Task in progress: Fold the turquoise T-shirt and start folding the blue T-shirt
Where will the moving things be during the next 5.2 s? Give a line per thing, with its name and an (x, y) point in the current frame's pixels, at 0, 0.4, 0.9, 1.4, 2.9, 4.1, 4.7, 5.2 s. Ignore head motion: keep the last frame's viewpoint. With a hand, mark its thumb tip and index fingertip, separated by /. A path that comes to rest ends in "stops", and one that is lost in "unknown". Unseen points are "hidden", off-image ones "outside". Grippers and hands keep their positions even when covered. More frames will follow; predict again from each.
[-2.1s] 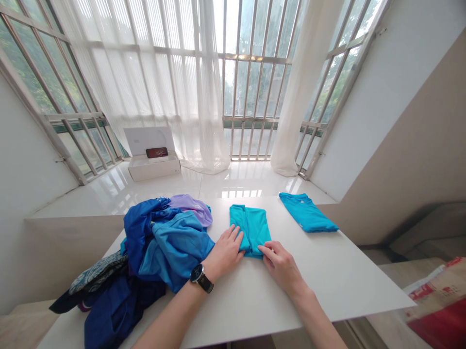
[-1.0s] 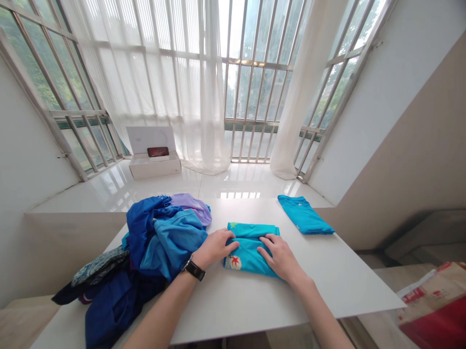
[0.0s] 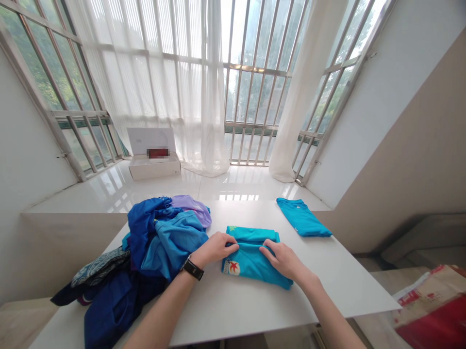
left hand: (238, 245)/(237, 252) (234, 245)/(230, 253) (234, 248)/(226, 253) (241, 259)/(244, 260) (238, 238)/(239, 235) (234, 254)/(230, 250) (249, 253)/(245, 241) (255, 265)/(254, 246)
right hand: (261, 247)/(265, 254) (265, 249)/(271, 262) (266, 254)/(269, 261) (265, 255)/(261, 258) (254, 262)/(258, 268) (248, 255)/(249, 249) (250, 257)/(262, 239) (252, 246)/(254, 234)

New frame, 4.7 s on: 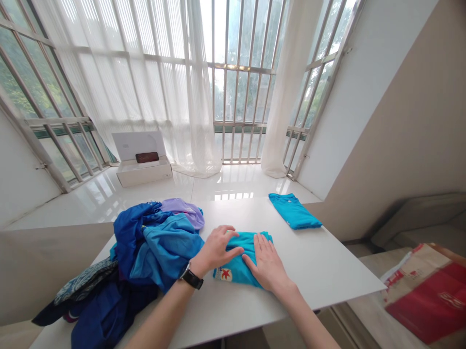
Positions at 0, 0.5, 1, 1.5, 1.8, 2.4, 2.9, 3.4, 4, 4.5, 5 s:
left hand: (241, 251)/(237, 240) (248, 262)/(247, 244) (231, 237)/(233, 233) (222, 233)/(223, 236) (223, 236)/(222, 239) (231, 250)/(226, 237) (229, 254)/(225, 252) (230, 257)/(231, 252) (230, 259)/(229, 263) (229, 262)/(224, 262) (235, 258)/(226, 255)
right hand: (243, 255)/(254, 236) (245, 244)/(246, 231) (249, 250)/(260, 235) (249, 249)/(259, 234) (249, 244)/(259, 230) (253, 243)/(256, 233) (259, 252)/(257, 247) (257, 254)/(257, 256) (257, 254)/(262, 266) (266, 259)/(267, 257) (251, 265)/(255, 268)

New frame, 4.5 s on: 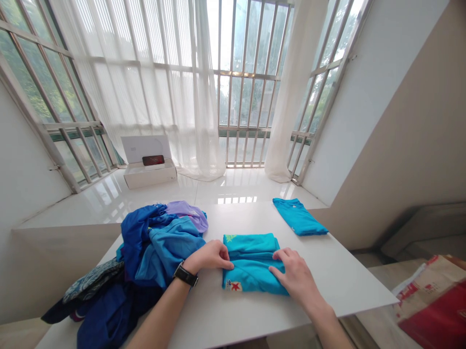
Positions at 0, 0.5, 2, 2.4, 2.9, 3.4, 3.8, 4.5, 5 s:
left hand: (233, 267)/(228, 267) (240, 263)/(231, 260) (237, 240)/(236, 237) (239, 240)/(238, 239) (237, 254)/(236, 252) (242, 245)/(239, 243) (252, 266)/(253, 251) (250, 264)/(244, 241) (250, 264)/(245, 242)
right hand: (271, 265)/(272, 264) (256, 271)/(259, 274) (253, 261)/(257, 240) (253, 261)/(258, 240) (253, 260)/(258, 240) (254, 258)/(267, 242) (256, 253)/(265, 243) (253, 256)/(269, 240) (253, 256)/(269, 240)

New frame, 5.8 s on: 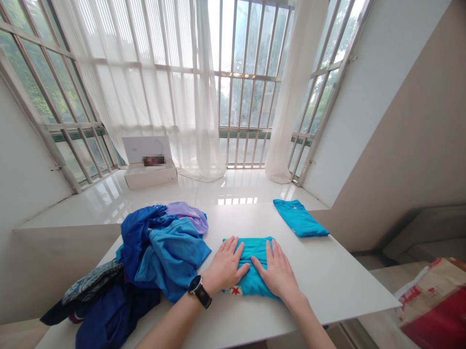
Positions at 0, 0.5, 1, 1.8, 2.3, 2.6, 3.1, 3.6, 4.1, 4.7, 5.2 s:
turquoise T-shirt with red star print: (250, 266) (250, 265) (250, 266) (251, 266) (251, 264) (244, 252) stops
left hand: (250, 266)/(246, 244) (250, 265)/(245, 244) (251, 265)/(245, 244) (250, 265)/(245, 244) (256, 274)/(252, 249) (247, 257)/(240, 240) (242, 255)/(240, 241) stops

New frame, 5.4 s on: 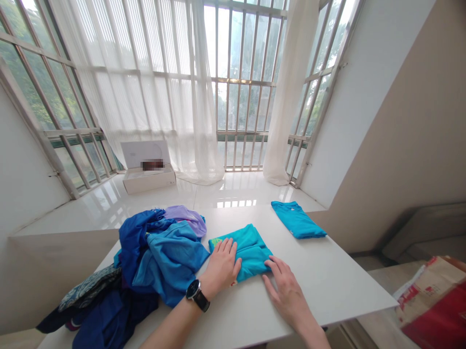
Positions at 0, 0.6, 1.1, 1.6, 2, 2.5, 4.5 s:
turquoise T-shirt with red star print: (241, 253) (242, 254) (241, 259) (245, 264) (241, 261) (238, 259) (280, 307)
left hand: (241, 258)/(238, 243) (241, 260)/(239, 243) (239, 259)/(239, 246) (249, 265)/(247, 248) (248, 266)/(247, 249) (244, 261)/(247, 249) (274, 305)/(277, 302)
right hand: (266, 275)/(264, 263) (267, 275)/(264, 264) (265, 279)/(263, 275) (261, 262)/(262, 264) (261, 257)/(261, 263) (256, 263)/(253, 260) (291, 276)/(284, 249)

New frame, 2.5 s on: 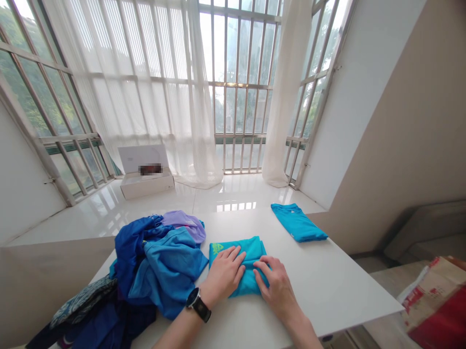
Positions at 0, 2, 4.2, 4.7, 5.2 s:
turquoise T-shirt with red star print: (238, 267) (272, 309) (298, 221) (296, 222) (303, 224)
blue T-shirt with white lettering: (160, 264) (160, 264) (160, 264) (160, 264) (189, 274)
left hand: (245, 267)/(248, 254) (277, 315)/(280, 312) (240, 238)/(257, 242) (195, 256)/(196, 239) (241, 303)/(259, 279)
right hand: (257, 270)/(254, 266) (293, 283)/(286, 255) (307, 219)/(314, 216) (298, 230)/(308, 222) (250, 289)/(240, 270)

